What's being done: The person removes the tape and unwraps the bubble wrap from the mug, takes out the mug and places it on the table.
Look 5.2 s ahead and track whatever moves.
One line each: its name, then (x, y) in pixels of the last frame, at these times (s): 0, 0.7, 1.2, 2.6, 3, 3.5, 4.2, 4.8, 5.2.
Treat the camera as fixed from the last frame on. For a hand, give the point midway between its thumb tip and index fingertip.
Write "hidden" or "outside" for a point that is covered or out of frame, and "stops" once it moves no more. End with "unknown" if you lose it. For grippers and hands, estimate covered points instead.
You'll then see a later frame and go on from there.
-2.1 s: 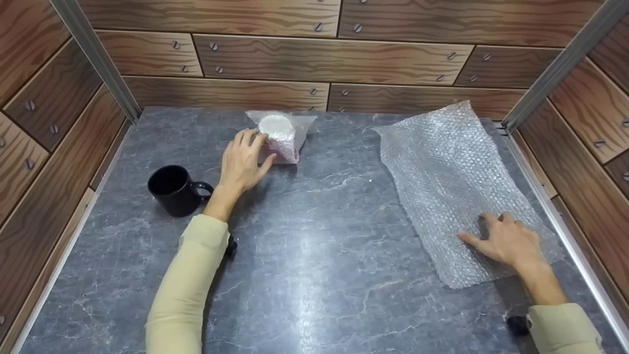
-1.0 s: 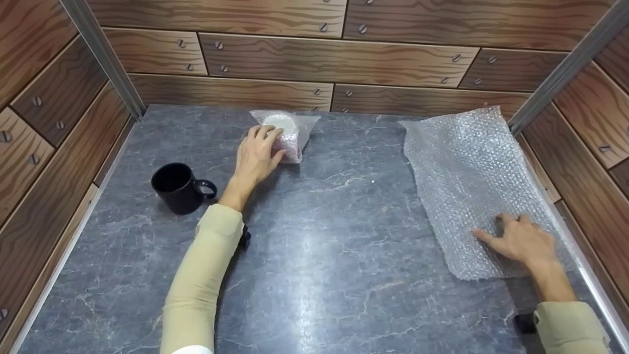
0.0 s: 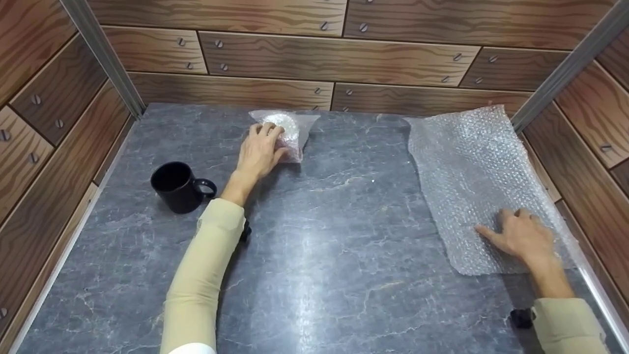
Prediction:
red mug with white interior: (282, 135) (283, 136) (285, 138) (294, 150) (298, 155) (302, 159) (305, 162) (309, 166) (311, 171)
small bubble wrap piece: (286, 134) (286, 134) (288, 137) (297, 149) (301, 153) (304, 158) (307, 160) (312, 165) (314, 169)
left hand: (295, 147) (297, 147) (298, 149) (307, 162) (310, 166) (314, 170) (316, 173) (320, 179) (323, 183)
right hand: (493, 222) (448, 208) (409, 195) (336, 175) (324, 172) (322, 171) (324, 175) (326, 181) (330, 185)

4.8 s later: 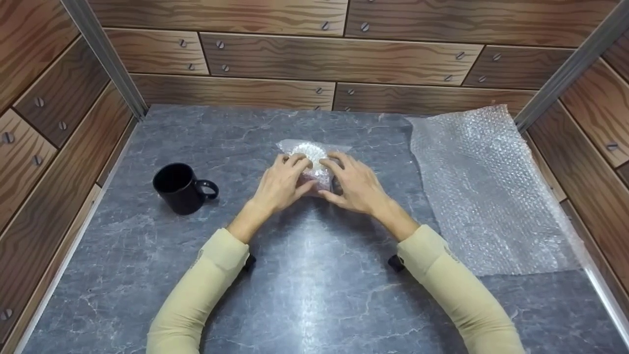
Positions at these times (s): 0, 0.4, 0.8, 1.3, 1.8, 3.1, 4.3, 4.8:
red mug with white interior: (311, 167) (313, 171) (316, 176) (319, 181) (324, 189) (332, 205) stops
small bubble wrap piece: (313, 165) (316, 170) (318, 174) (323, 179) (328, 186) (336, 203) stops
left hand: (322, 180) (325, 184) (328, 189) (333, 195) (337, 203) (345, 218) (333, 216) (328, 224)
right hand: (328, 181) (332, 186) (336, 191) (340, 198) (345, 206) (356, 221) (358, 217) (360, 217)

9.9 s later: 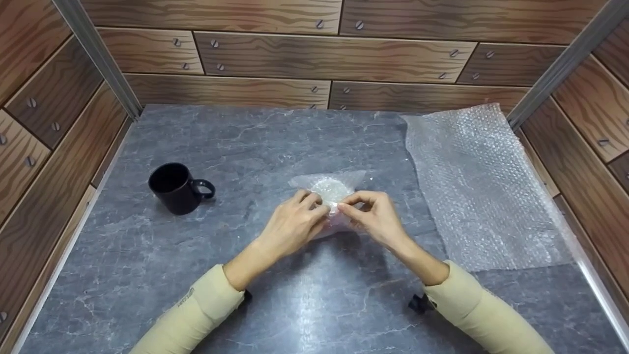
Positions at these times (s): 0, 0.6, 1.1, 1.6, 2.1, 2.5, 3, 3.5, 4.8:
small bubble wrap piece: (329, 202) (329, 201) (330, 200) (330, 200) (330, 199) (330, 198) (329, 197) (328, 193) (327, 188)
right hand: (348, 211) (352, 205) (352, 198) (350, 191) (349, 183) (349, 177) (350, 166) (346, 155) (344, 146)

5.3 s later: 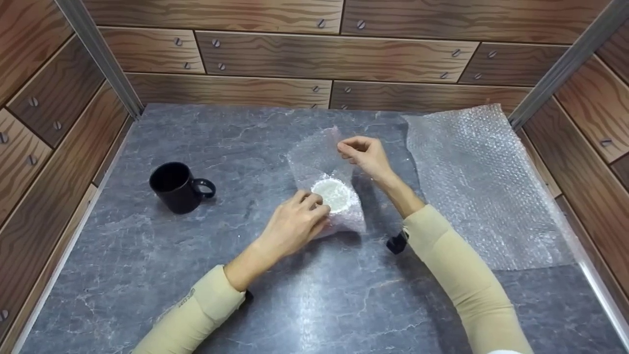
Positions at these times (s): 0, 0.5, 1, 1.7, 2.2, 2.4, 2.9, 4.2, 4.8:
left hand: (337, 221) (338, 221) (337, 221) (336, 221) (336, 221) (337, 220) (337, 219) (325, 202) (325, 203)
right hand: (347, 151) (349, 164) (353, 179) (357, 193) (359, 199) stops

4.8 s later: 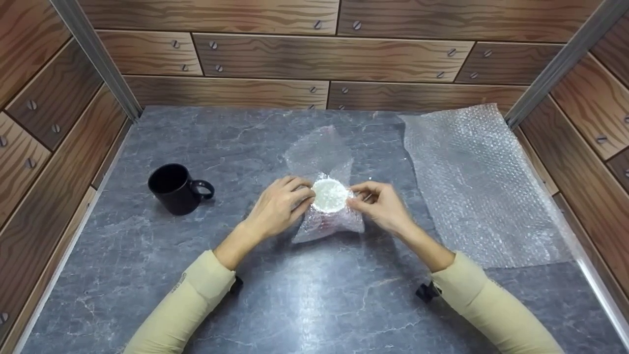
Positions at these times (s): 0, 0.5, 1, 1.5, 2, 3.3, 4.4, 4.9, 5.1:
small bubble wrap piece: (326, 188) (327, 188) (327, 189) (327, 191) (327, 193) (327, 199) (328, 210) stops
right hand: (357, 201) (358, 202) (360, 204) (363, 211) (366, 222) (367, 248) (360, 274) (355, 280) (354, 281)

